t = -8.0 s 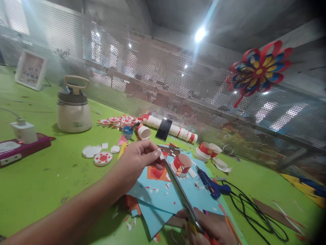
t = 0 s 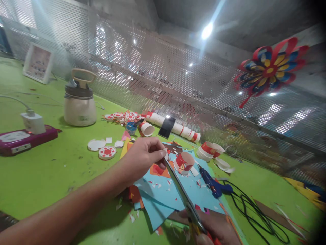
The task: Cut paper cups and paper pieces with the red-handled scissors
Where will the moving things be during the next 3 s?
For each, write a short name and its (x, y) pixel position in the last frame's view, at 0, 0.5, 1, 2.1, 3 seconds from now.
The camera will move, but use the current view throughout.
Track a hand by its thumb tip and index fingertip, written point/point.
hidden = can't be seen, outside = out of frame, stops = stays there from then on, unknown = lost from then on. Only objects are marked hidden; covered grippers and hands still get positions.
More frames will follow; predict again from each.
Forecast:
red-handled scissors: hidden hidden (182, 208) (225, 237) (216, 217)
small white paper piece: (166, 156) (164, 153) (164, 148) hidden hidden
left hand: (169, 153)/(166, 157) (169, 151)/(164, 154) (167, 144)/(164, 148) (162, 148)/(157, 145) (157, 154)/(156, 152)

